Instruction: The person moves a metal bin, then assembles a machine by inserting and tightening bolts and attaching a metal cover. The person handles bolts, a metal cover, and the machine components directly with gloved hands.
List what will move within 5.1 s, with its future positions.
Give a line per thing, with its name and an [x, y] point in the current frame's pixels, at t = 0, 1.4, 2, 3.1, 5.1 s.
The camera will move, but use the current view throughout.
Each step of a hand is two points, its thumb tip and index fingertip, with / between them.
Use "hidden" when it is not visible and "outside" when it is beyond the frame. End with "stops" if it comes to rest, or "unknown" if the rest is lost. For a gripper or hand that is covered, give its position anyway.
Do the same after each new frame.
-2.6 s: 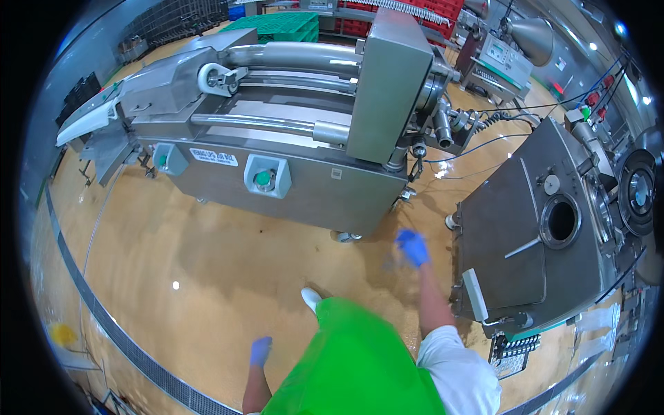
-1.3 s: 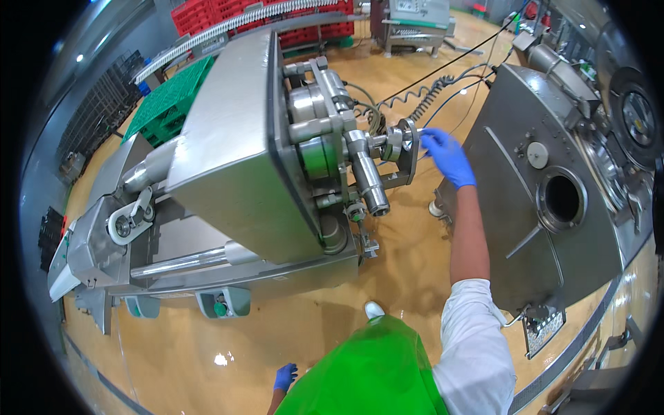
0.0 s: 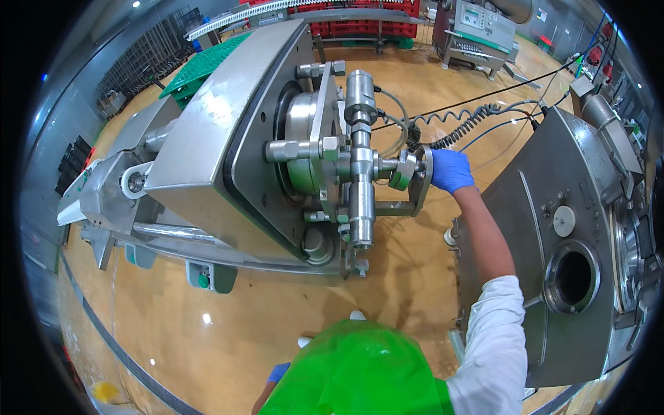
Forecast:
translucent hinged machine cover with handle: [107, 193] [107, 193] [107, 193] [106, 199] [115, 169]
left hand: [295, 370]/[292, 370] [303, 368]/[306, 368] [261, 383]/[268, 384] [203, 383]/[206, 382] [152, 341]/[156, 343]
right hand: [428, 171]/[434, 162] [374, 98]/[375, 102] [132, 310]/[126, 294] [109, 219]/[110, 215] [110, 178]/[113, 168]

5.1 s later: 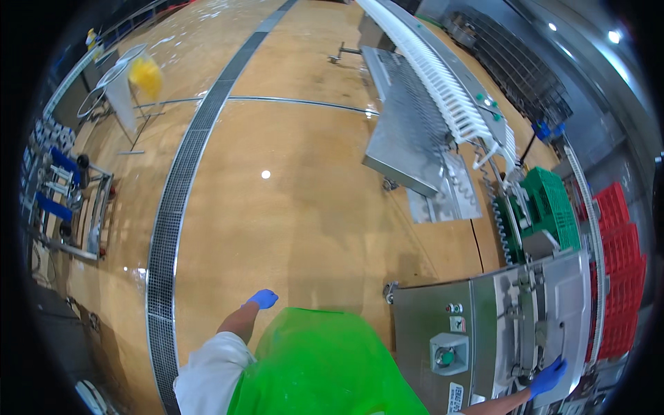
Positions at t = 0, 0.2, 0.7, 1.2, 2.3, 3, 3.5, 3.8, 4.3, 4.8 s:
translucent hinged machine cover with handle: [562, 327] [554, 324] [535, 294] hidden hidden hidden hidden hidden hidden hidden
left hand: [276, 299]/[274, 300] [258, 297]/[255, 298] [249, 240]/[248, 246] [241, 250]/[241, 259] [200, 140]/[199, 150] [185, 100]/[169, 116] [187, 57]/[183, 59] [182, 54]/[180, 60] [169, 63]/[170, 65] [143, 58]/[143, 59]
right hand: [561, 360]/[566, 362] [549, 358]/[554, 360] [520, 284]/[529, 298] [370, 162]/[379, 165] [278, 106]/[279, 107] [240, 73]/[242, 75] [241, 70]/[242, 74] [238, 57]/[240, 59] [216, 46]/[217, 47] [198, 43]/[200, 46]

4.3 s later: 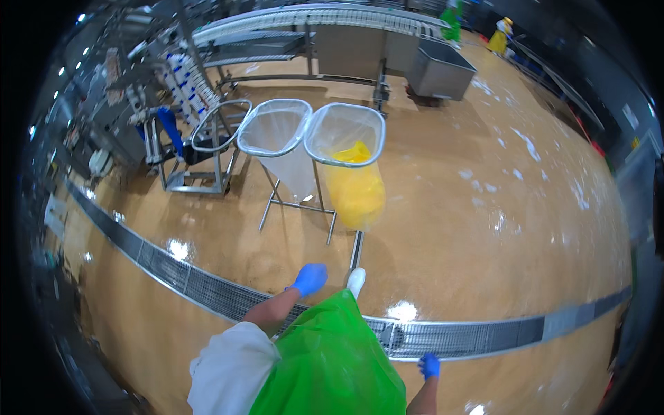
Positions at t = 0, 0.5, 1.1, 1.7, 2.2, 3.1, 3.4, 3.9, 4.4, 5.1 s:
three-ring metal waste bag stand with bags: [285, 150] [283, 145] [286, 137] [333, 145] stops
left hand: [324, 273]/[323, 275] [368, 171]/[366, 172] [378, 159]/[374, 160] [400, 193]/[391, 196] [439, 151]/[431, 153] [467, 118]/[461, 121] [486, 102]/[482, 105] [482, 77]/[478, 78] [477, 73]/[471, 71] [467, 72]/[464, 73]
right hand: [426, 355]/[423, 357] [457, 298]/[454, 301] [457, 261]/[455, 266] [480, 190]/[478, 193] [506, 207]/[505, 214] [527, 136]/[525, 139] [521, 124]/[521, 127] [526, 131]/[526, 134] [516, 95]/[516, 96] [513, 86]/[512, 88]

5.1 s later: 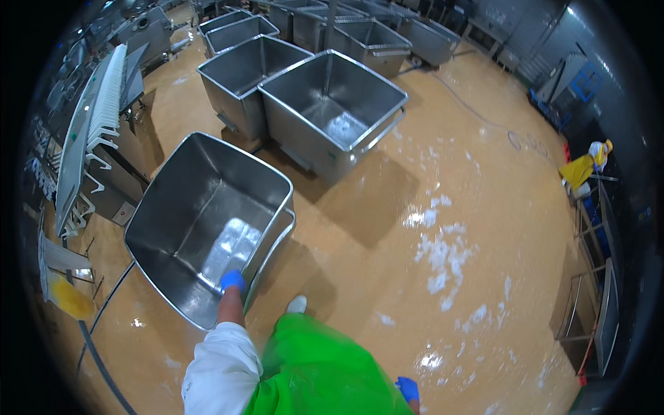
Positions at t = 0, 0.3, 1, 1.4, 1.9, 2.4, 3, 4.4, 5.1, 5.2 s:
stainless steel wheeled bin: [210, 228] [222, 238] [296, 285] [316, 319] [317, 353] [317, 367] [338, 342] [405, 240] [434, 179] [434, 171]
left hand: [241, 281]/[237, 278] [260, 294]/[255, 290] [345, 358]/[342, 353] [323, 403]/[323, 395] [259, 411]/[255, 404] [235, 398]/[232, 394] [251, 368]/[248, 363] [362, 257]/[352, 256] [424, 199]/[414, 204] [427, 190]/[418, 195]
right hand: [397, 379]/[396, 377] [413, 396]/[411, 393] outside outside outside outside outside [409, 322]/[410, 318] [448, 229]/[448, 226] [448, 221]/[448, 219]

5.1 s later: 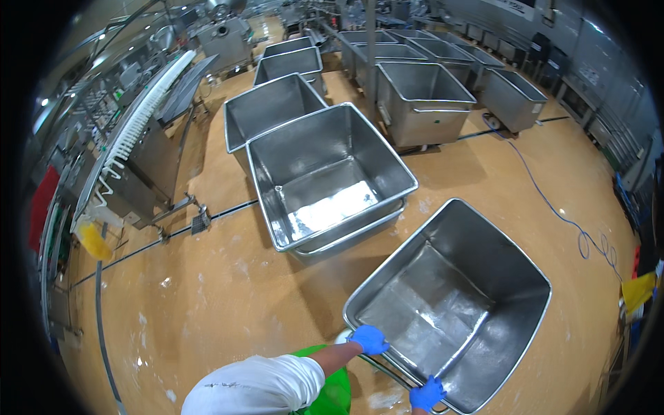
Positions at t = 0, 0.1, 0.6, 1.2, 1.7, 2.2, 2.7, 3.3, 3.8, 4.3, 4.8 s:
stainless steel wheeled bin: [449, 306] [458, 293] [484, 235] [490, 191] [484, 170] [480, 160] stops
left hand: [388, 346]/[376, 345] [402, 335]/[390, 336] [457, 277]/[439, 282] [493, 225]/[483, 229] [369, 310]/[357, 317] [359, 371]/[358, 380] [339, 382]/[338, 383] [275, 391]/[276, 394] [216, 336]/[223, 340] [169, 259]/[171, 263] [172, 205]/[173, 214]
right hand: [418, 387]/[424, 382] [428, 375]/[433, 371] [479, 313]/[483, 309] [520, 247]/[520, 248] [499, 213]/[501, 213] [454, 274]/[454, 267] [388, 281]/[387, 273] [307, 290]/[313, 289] [242, 243]/[249, 243] [222, 216]/[229, 217] [213, 167]/[217, 170]

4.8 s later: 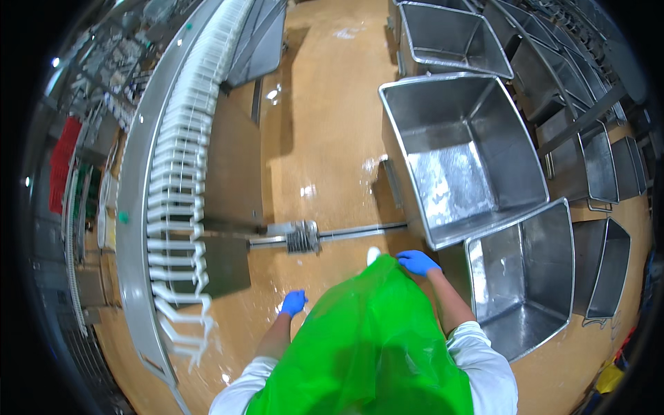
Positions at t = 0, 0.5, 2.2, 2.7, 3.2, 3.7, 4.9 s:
left hand: [303, 290]/[305, 300] [308, 234]/[306, 238] [327, 14]/[327, 18] [332, 5]/[331, 9] [338, 3]/[337, 6] outside outside
right hand: [399, 261]/[397, 258] [374, 149]/[372, 149] [391, 32]/[396, 38] [381, 1]/[380, 3] outside outside outside

